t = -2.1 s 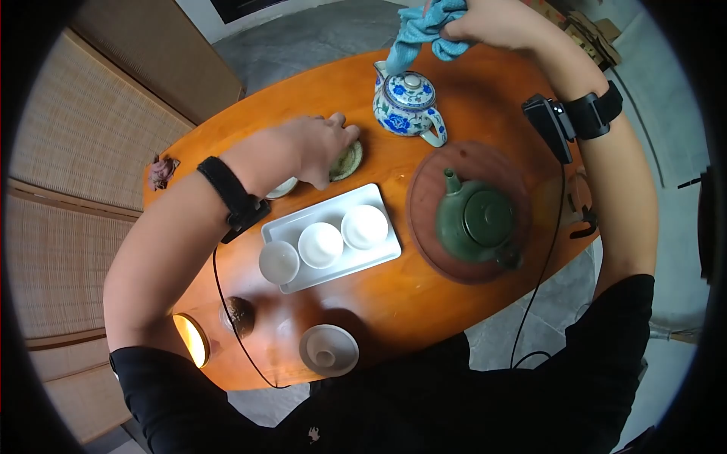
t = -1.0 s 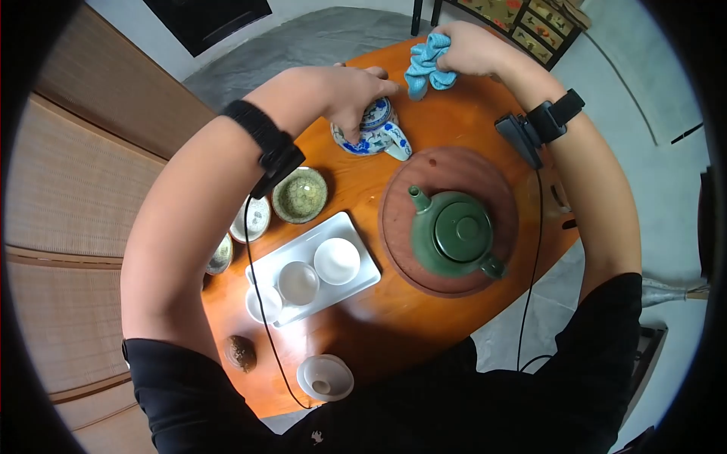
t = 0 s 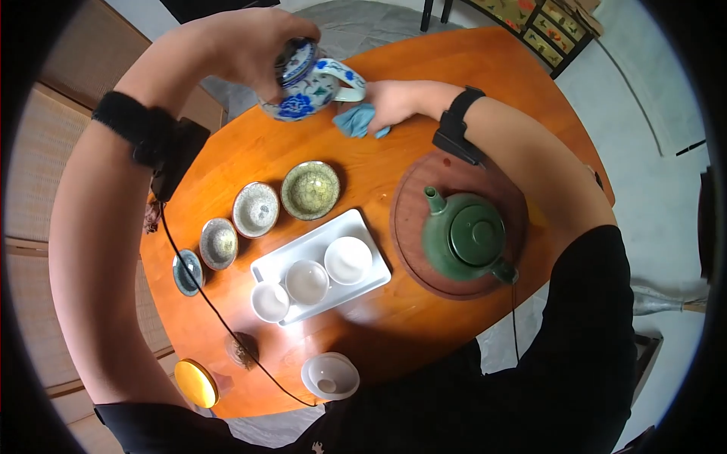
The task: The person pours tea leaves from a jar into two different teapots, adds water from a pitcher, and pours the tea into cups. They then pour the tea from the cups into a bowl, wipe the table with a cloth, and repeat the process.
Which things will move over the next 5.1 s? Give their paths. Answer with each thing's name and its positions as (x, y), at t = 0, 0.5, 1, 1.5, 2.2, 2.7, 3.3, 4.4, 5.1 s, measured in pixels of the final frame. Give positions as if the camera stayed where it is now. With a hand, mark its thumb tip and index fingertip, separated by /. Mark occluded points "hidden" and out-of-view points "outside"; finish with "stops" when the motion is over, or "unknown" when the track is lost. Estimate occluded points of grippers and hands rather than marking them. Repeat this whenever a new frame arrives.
blue cloth: (360, 120) (440, 121) (515, 86) (519, 107) (581, 106) (653, 243) (580, 210) hidden hidden
blue and white floral teapot: (301, 91) (292, 109) (387, 142) (384, 139) (381, 134) (371, 125) stops
blue and white teapot lid: (295, 61) (287, 86) (394, 122) (388, 118) (383, 116) (372, 109) stops
left hand: (269, 100)/(308, 41) (262, 116)/(298, 62) (363, 152)/(402, 111) (364, 146)/(389, 112) (365, 144)/(394, 89) (484, 310)/(595, 217) outside (181, 322)/(149, 269) (202, 301)/(186, 249)
right hand: (369, 137)/(342, 117) (460, 124)/(439, 125) (548, 91)/(528, 74) (557, 116)/(538, 97) (624, 133)/(614, 104) (667, 277)/(676, 254) (591, 214)/(602, 189) (257, 243)/(214, 198) (272, 250)/(233, 203)

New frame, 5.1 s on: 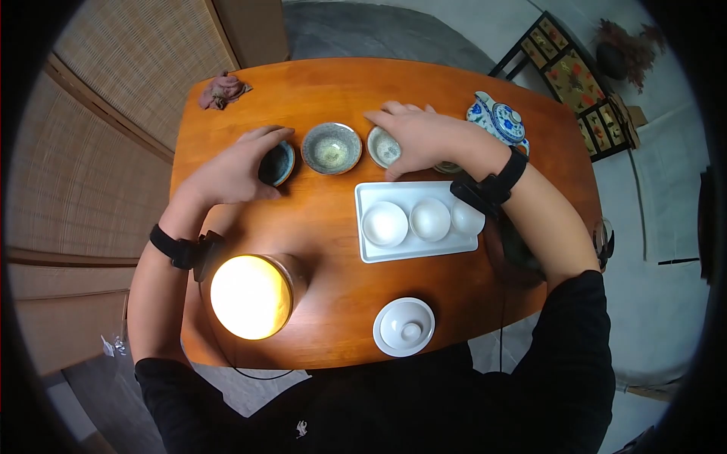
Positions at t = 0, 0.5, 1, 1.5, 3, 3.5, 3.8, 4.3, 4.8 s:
green teapot: (518, 247) (518, 247) (518, 247) (518, 247) (518, 247) (518, 247) (518, 247) (518, 247) (533, 235)
white rectangular tray: (417, 220) (417, 220) (417, 220) (417, 220) (404, 239) (401, 238) (402, 240) (522, 268) (522, 268)
left hand: (270, 199)/(290, 132) (275, 196)/(291, 136) (268, 161)/(262, 97) outside/(311, 378) (345, 290)/(337, 258) (344, 292)/(338, 257) (344, 300)/(337, 267) (459, 439)/(469, 348) (545, 325)/(528, 304)
right hand: (397, 178)/(369, 118) (346, 185)/(321, 133) (360, 129)/(357, 68) (516, 251)/(530, 208) (453, 264)/(463, 219) (448, 259)/(460, 216) (450, 258)/(464, 216) (568, 278)/(584, 260) (548, 258)/(541, 266)

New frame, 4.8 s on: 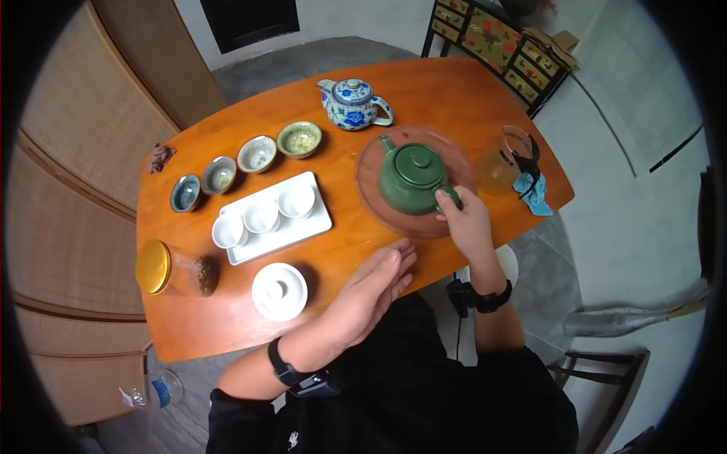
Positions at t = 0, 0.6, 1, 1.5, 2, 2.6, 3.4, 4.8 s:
blue and white floral teapot: (350, 108) (350, 108) (350, 108) (350, 108) (351, 106) (380, 100) (416, 171) (417, 172)
blue and white teapot lid: (352, 91) (352, 91) (352, 91) (352, 91) (352, 90) (388, 82) (425, 156) (474, 140)
green teapot: (412, 177) (415, 89) (413, 91) stops
left hand: (391, 249)/(408, 244) (311, 78)/(336, 101) (288, 92)/(309, 112) (276, 101)/(295, 120) (284, 92)/(305, 110) (273, 84)/(297, 101) (345, 104)/(363, 128) (351, 90)/(371, 117)
right hand: (437, 192)/(439, 206) (438, 91)/(443, 111) (427, 93)/(432, 106) (426, 100)/(431, 113) (371, 101)/(385, 102) (402, 97)/(408, 121) (436, 181)/(442, 200) (479, 141)/(481, 126)

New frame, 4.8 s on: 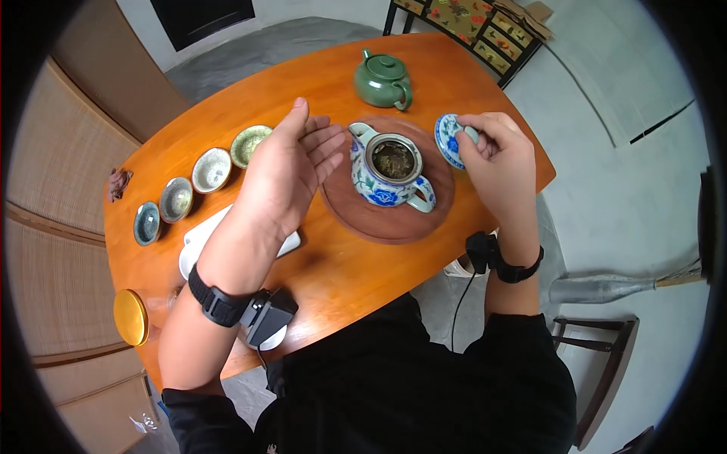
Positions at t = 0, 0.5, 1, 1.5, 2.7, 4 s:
blue and white floral teapot: (387, 173) (387, 173) (387, 173) (387, 173) (375, 181) (375, 181)
blue and white teapot lid: (453, 141) (437, 175) (436, 175) (438, 181) stops
clear tea leaf jar: (156, 313) (156, 313) (156, 313) (156, 313) (156, 313) (168, 338)
gold jar lid: (129, 317) (129, 317) (129, 317) (129, 317) (129, 317) (173, 320)
left hand: (300, 96)/(329, 120) (318, 112)/(343, 135) (311, 117)/(335, 139) (302, 124)/(324, 143) (129, 358)/(84, 345) (190, 368)/(123, 318)
right hand: (459, 140)/(460, 123) (435, 177)/(434, 166) (436, 173)/(437, 163) (421, 202)/(427, 191) (154, 334)/(130, 307) (208, 335)/(119, 309)

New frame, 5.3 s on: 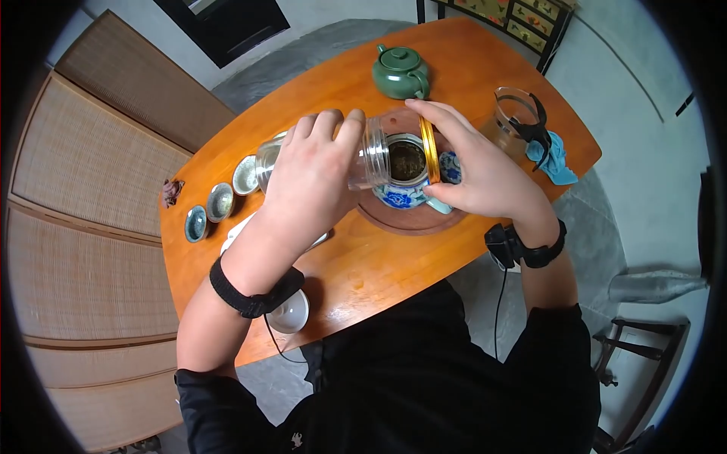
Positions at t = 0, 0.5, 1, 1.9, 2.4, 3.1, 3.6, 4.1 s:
clear tea leaf jar: (324, 159) (323, 157) (228, 242) (202, 314) (187, 308) (192, 303) stops
gold jar lid: (429, 151) (424, 156) (209, 252) (172, 322) (165, 302) stops
left hand: (347, 181)/(357, 116) (348, 180)/(346, 109) (265, 258)/(191, 197) (218, 321)/(174, 300) (197, 302)/(169, 295) (127, 377)/(151, 270) (341, 109)/(389, 123) (294, 94)/(355, 102)
right hand: (435, 180)/(414, 103) (430, 187)/(409, 102) (267, 263)/(175, 202) (201, 333)/(169, 292) (211, 308)/(179, 263) (537, 158)/(557, 120) (520, 132)/(532, 139) (536, 114)/(552, 122)

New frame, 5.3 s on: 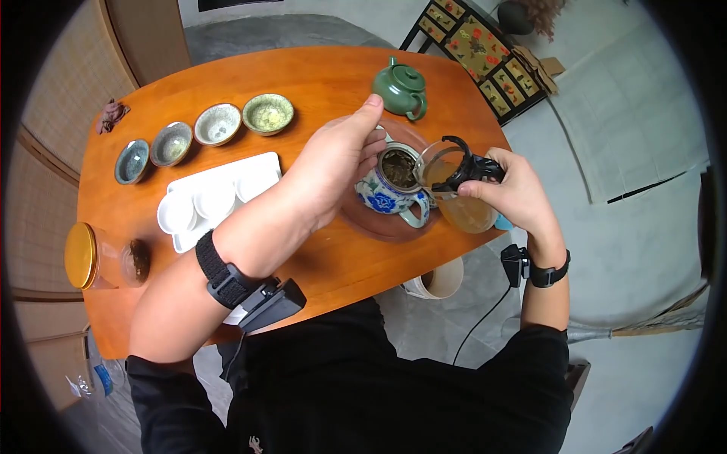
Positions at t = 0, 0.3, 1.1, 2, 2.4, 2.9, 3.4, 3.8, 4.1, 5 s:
glass pitcher with black handle: (458, 183) (458, 182) (459, 181) (459, 183) (458, 182) (523, 165) (489, 161) stops
left hand: (375, 95)/(380, 126) (375, 95)/(381, 125) (371, 93)/(381, 124) (374, 96)/(379, 126) (377, 89)/(383, 119) (475, 81)/(461, 114) (429, 105)/(438, 139) (404, 98)/(421, 136) (393, 108)/(415, 143) (359, 101)/(367, 126)
right hand: (460, 191)/(483, 182) (459, 189)/(484, 180) (461, 190)/(488, 178) (460, 190)/(489, 181) (463, 186)/(487, 181) (542, 163)/(540, 163) (491, 161)/(498, 176) (489, 163)/(495, 177) (488, 166)/(494, 180) (434, 186)/(435, 176)

